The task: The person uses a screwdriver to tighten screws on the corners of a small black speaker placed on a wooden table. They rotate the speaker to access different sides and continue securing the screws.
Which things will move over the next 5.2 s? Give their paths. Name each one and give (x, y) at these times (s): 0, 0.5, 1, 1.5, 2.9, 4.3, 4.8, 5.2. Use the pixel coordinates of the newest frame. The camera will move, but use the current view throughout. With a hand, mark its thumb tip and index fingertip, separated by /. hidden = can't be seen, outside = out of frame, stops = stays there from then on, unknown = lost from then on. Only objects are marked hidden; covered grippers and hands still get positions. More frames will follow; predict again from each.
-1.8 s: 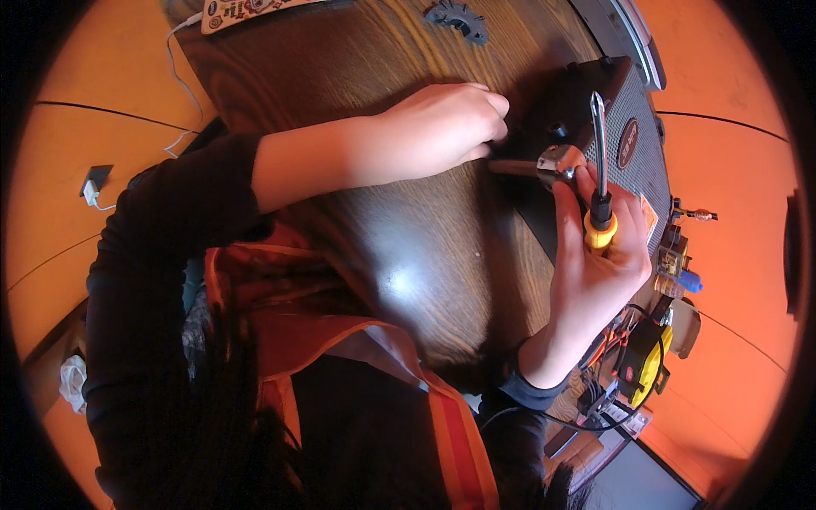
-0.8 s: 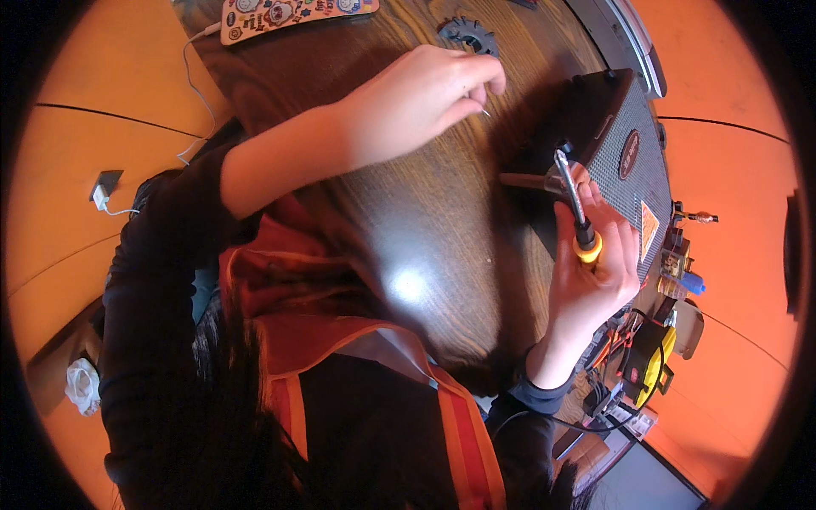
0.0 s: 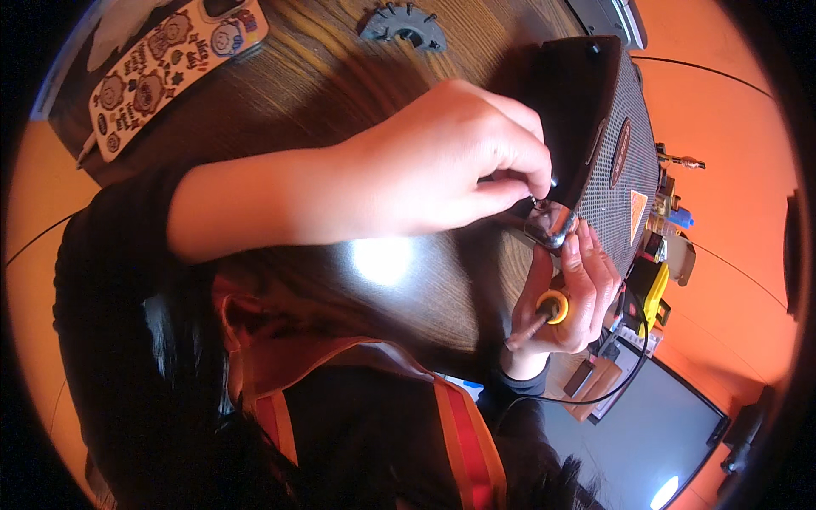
yellow-handled screwdriver: (548, 310) (582, 341) (573, 324) (564, 310) (559, 314) (551, 312) stops
chrome corner protector: (551, 223) (560, 241) (558, 228) (558, 219) (554, 217) stops
left hand: (520, 188)/(533, 185) (506, 214)/(521, 205) (511, 204)/(524, 191) (531, 187)/(543, 174) (532, 185)/(545, 175) (517, 193)/(535, 180) (517, 186)/(531, 181) (519, 185)/(531, 179)
right hand: (539, 238)/(567, 233) (547, 261)/(581, 255) (552, 246)/(576, 239) (548, 235)/(575, 225) (541, 231)/(569, 227) (534, 228)/(565, 222) stops

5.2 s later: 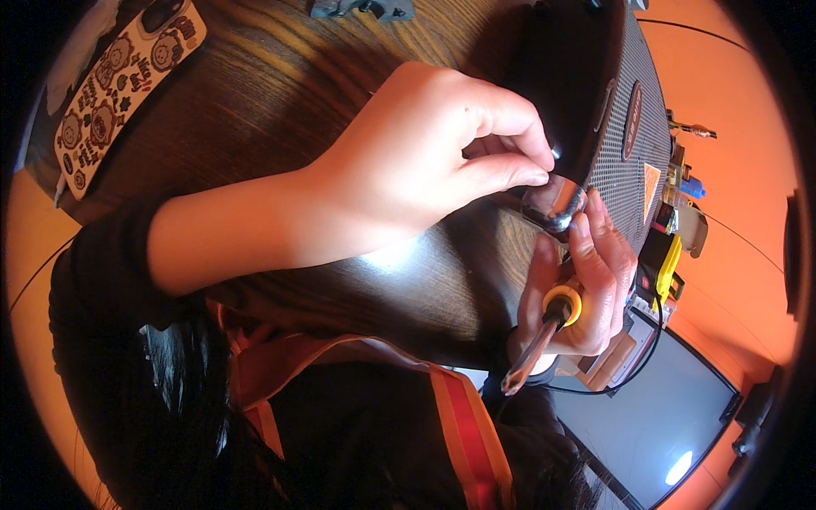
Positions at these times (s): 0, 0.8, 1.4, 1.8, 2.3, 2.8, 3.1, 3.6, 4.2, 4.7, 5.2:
yellow-handled screwdriver: (557, 312) (563, 279) (565, 280) (565, 281) (562, 280) (564, 280) (561, 283) (562, 283) (562, 288) (539, 282) (599, 323)
chrome corner protector: (555, 203) (544, 203) (550, 205) (553, 207) (548, 204) (548, 206) (546, 207) (549, 208) (548, 211) (519, 203) (505, 232)
left hand: (519, 171)/(532, 163) (507, 176)/(526, 163) (524, 178)/(532, 167) (523, 184)/(533, 173) (514, 179)/(528, 164) (525, 188)/(526, 177) (522, 180)/(527, 167) (519, 192)/(518, 174) (515, 199)/(526, 187) (501, 188)/(506, 176) (486, 237)/(490, 227)
right hand: (532, 221)/(575, 207) (533, 229)/(570, 190) (537, 225)/(574, 189) (537, 224)/(574, 191) (535, 224)/(574, 189) (536, 225)/(576, 188) (539, 225)/(576, 189) (536, 229)/(575, 192) (540, 229)/(578, 195) (529, 242)/(576, 205) (586, 283)/(615, 265)

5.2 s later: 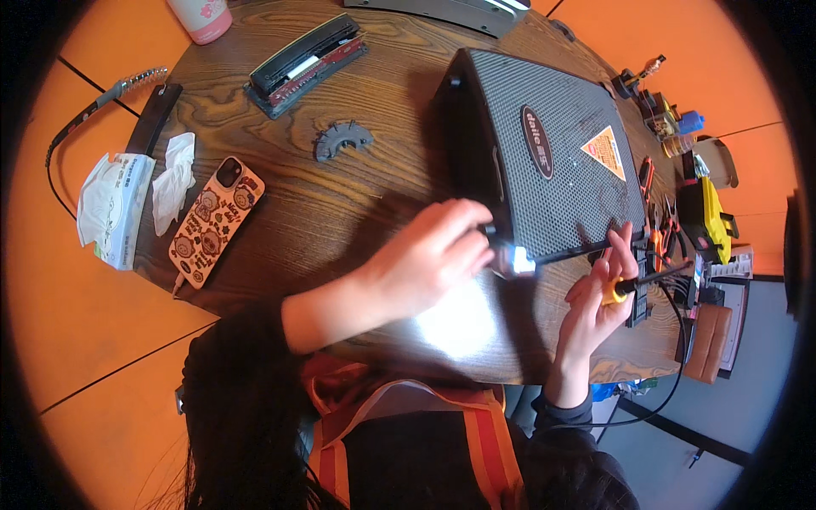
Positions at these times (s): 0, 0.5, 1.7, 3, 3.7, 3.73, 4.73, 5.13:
yellow-handled screwdriver: (625, 287) (653, 251) (621, 305) stops
chrome corner protector: (515, 259) (515, 259) (525, 250) (561, 231) (568, 239) stops
left hand: (480, 253)/(478, 244) (517, 268)/(510, 261) (521, 271)/(549, 196) (559, 249)/(563, 250) (557, 251)/(571, 242) (558, 251)/(573, 242) (554, 249)/(585, 235) (543, 239)/(584, 229)
right hand: (597, 259)/(614, 230) (638, 244)/(631, 232) (537, 275)/(564, 237) (577, 252)/(600, 235) stops

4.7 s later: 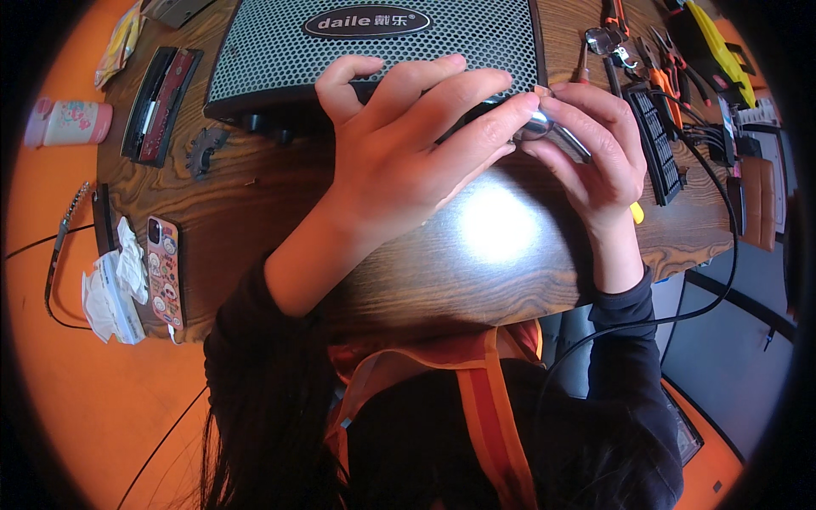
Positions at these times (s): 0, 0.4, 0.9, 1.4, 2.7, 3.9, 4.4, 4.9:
yellow-handled screwdriver: (630, 201) (630, 201) (610, 182) (596, 171) (617, 187) (623, 72) (591, 212) (581, 195)
black speaker with mesh grille: (375, 28) (376, 21) (416, 9) (429, 10) (422, 13) stops
chrome corner protector: (535, 121) (532, 121) (584, 85) (584, 83) (579, 80) (576, 75) (580, 76) (585, 78)
small screw: (510, 140) (509, 140) (569, 103) (563, 101) hidden hidden hidden (558, 93)
left hand: (489, 138)/(517, 102) (470, 130)/(513, 93) (528, 87)/(578, 62) (529, 88)/(581, 60) (549, 105)/(573, 60) (570, 74)/(573, 51) unknown
right hand: (526, 138)/(542, 94) (524, 138)/(542, 93) (581, 102)/(589, 63) (599, 194)/(620, 166) (596, 215)/(615, 195) (579, 91)/(579, 74) (587, 240)/(595, 207) (575, 227)/(581, 201)

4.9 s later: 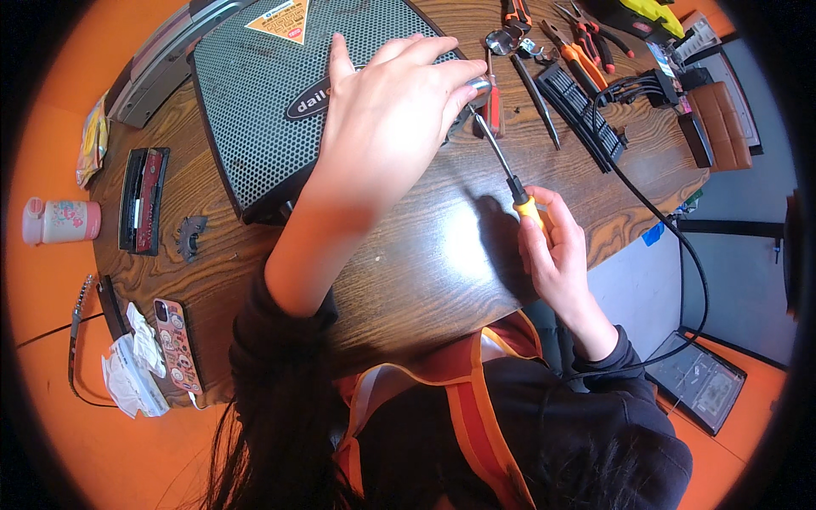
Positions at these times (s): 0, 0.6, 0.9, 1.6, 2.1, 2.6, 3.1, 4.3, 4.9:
yellow-handled screwdriver: (518, 191) (518, 192) (518, 191) (500, 410) (514, 390) (535, 191) (527, 196) (526, 192) (532, 186)
right hand: (520, 222)/(520, 197) (520, 221)/(519, 198) (521, 221)/(520, 196) (518, 430)/(503, 410) (530, 413)/(513, 398) (530, 225)/(533, 210) (525, 227)/(527, 214) (537, 211)/(512, 208) (535, 217)/(543, 196)

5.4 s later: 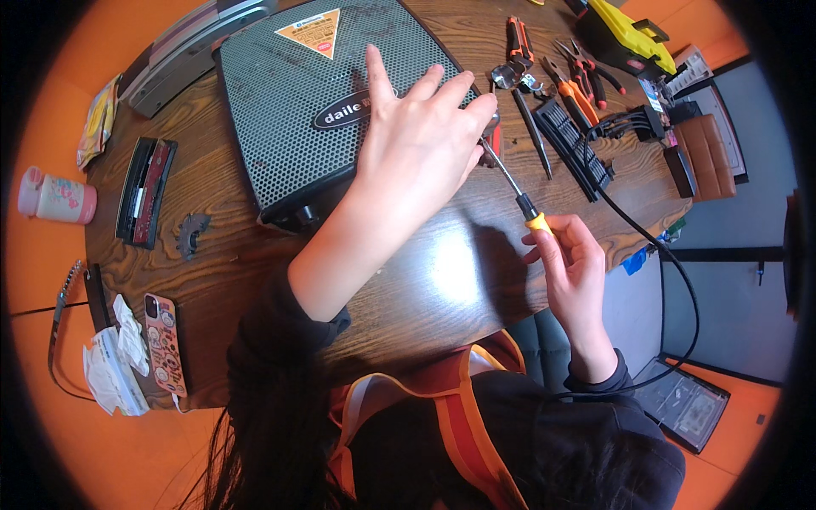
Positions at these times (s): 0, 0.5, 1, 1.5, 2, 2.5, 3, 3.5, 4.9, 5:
yellow-handled screwdriver: (528, 208) (519, 212) (522, 206) (522, 203) (522, 198) stops
right hand: (527, 238)/(536, 227) (541, 223)/(509, 244) (526, 220)/(518, 237) (526, 213)/(518, 219) (528, 199)/(516, 218) (522, 211)/(513, 204) (526, 202)/(519, 211) (536, 188)/(514, 207) (522, 226)/(535, 216) (529, 216)/(534, 214)

